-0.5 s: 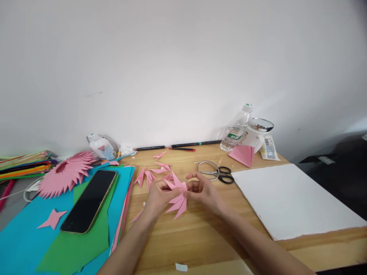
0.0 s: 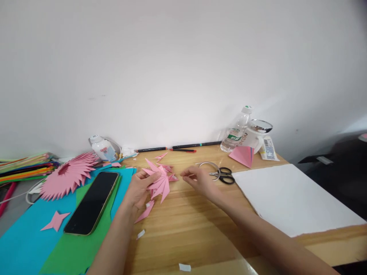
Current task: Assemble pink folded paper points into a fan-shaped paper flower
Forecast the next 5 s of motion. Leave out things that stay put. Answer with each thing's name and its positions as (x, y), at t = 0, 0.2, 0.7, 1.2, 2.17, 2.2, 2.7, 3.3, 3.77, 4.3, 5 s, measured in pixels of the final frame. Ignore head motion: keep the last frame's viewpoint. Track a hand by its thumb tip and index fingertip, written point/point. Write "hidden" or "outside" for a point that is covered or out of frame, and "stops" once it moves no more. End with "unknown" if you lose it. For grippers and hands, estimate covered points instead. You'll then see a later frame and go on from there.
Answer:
pink paper fan flower: (161, 181) (163, 183) (174, 192) (179, 197) (180, 196) (180, 196) (180, 197) (180, 198) (181, 196) (181, 197) (182, 200)
pink folded paper point: (167, 168) (169, 167) (190, 169) (191, 174) (188, 179) (188, 179) (188, 180) (187, 181) (187, 180) (189, 181) (193, 185)
left hand: (163, 174)/(159, 175) (166, 177)/(163, 175) (178, 185)/(175, 187) (184, 192)/(181, 195) (185, 194)/(183, 193) (185, 194)/(183, 193) (185, 193)/(182, 197) (186, 193)/(182, 198) (187, 193)/(182, 195) (185, 190)/(180, 197) (188, 192)/(180, 200)
right hand: (183, 178)/(180, 178) (170, 170)/(168, 169) (192, 173)/(190, 168) (194, 183)/(189, 180) (191, 188)/(187, 184) (191, 189)/(187, 184) (190, 191)/(186, 185) (189, 192)/(186, 188) (188, 196)/(188, 185) (189, 194)/(189, 189) (190, 186)/(191, 190)

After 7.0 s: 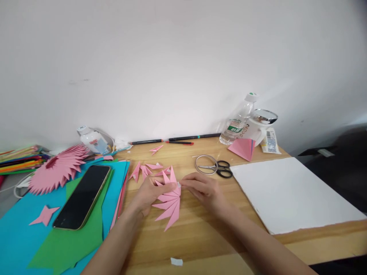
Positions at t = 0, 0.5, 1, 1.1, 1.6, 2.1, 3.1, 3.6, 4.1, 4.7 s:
pink paper fan flower: (171, 199) (169, 204) (168, 205) (168, 204) (168, 206) (166, 208) (170, 203) (155, 179) (142, 174) (177, 211)
white tape backing strip: (179, 186) hidden hidden hidden hidden hidden (181, 189) (185, 192) (190, 257) (190, 257)
left hand: (179, 187)/(173, 192) (179, 193)/(171, 197) (179, 193)/(171, 197) (179, 193)/(171, 197) (180, 195)/(171, 201) (178, 193)/(172, 198) (179, 194)/(169, 200) (153, 166)/(152, 171) (135, 160)/(134, 160) (185, 202)/(178, 204)
right hand: (187, 186)/(179, 185) (186, 192)/(177, 193) (186, 194)/(176, 195) (186, 195)/(178, 197) (182, 192)/(180, 196) (186, 198)/(178, 201) (183, 188)/(186, 194) (188, 187)/(190, 195) (176, 205)/(177, 205) (175, 188)/(171, 185)

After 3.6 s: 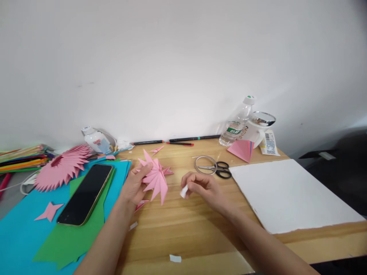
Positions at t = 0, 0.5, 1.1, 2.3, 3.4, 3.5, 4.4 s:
pink paper fan flower: (156, 177) (143, 173) (177, 209) (169, 195) stops
pink folded paper point: (167, 171) (167, 171) hidden (179, 178) stops
white tape backing strip: (184, 191) (189, 254) stops
left hand: (154, 165)/(152, 170) (136, 159)/(136, 159) (185, 200)/(178, 202) (176, 188)/(170, 191) (177, 188)/(172, 189) (177, 187)/(171, 190) (178, 185)/(174, 186)
right hand: (188, 185)/(189, 193) (176, 203)/(177, 203) (175, 188)/(171, 185) (182, 184)/(176, 177) (182, 182)/(176, 178) (180, 182)/(176, 179) (179, 183)/(178, 182)

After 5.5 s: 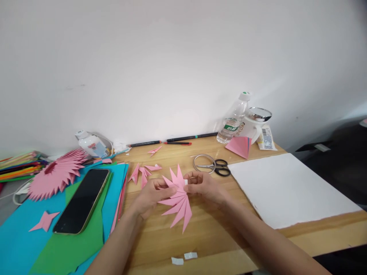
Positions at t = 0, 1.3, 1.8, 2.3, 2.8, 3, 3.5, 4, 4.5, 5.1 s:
pink paper fan flower: (179, 198) (169, 209) (170, 211) (169, 211) (169, 209) (168, 209) (168, 209) (169, 210) (168, 212) (168, 213)
left hand: (180, 191)/(178, 192) (177, 195)/(172, 196) stops
right hand: (182, 189)/(184, 181) (184, 195)/(173, 194) (181, 193)/(175, 196) (178, 195)/(174, 199) (180, 197)/(174, 198) (179, 194)/(176, 197) (179, 195)/(177, 198) (180, 193)/(179, 197) (181, 195)/(178, 199) (179, 197)/(177, 200)

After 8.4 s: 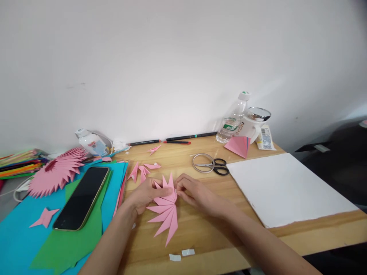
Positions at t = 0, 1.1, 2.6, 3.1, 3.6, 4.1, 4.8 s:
pink paper fan flower: (167, 207) (170, 202) (172, 202) (173, 199) (174, 188) (175, 179) (177, 182)
left hand: (174, 194)/(169, 195) (176, 189)/(170, 194) (178, 189)/(174, 195) (176, 187)/(171, 192) (173, 177)/(171, 173) (176, 183)/(177, 175) (175, 181)/(177, 178)
right hand: (180, 193)/(180, 197) (177, 191)/(176, 190) (178, 191)/(179, 193) (180, 183)/(178, 185) (177, 186)/(175, 182) (183, 186)/(177, 179) (183, 186)/(176, 179)

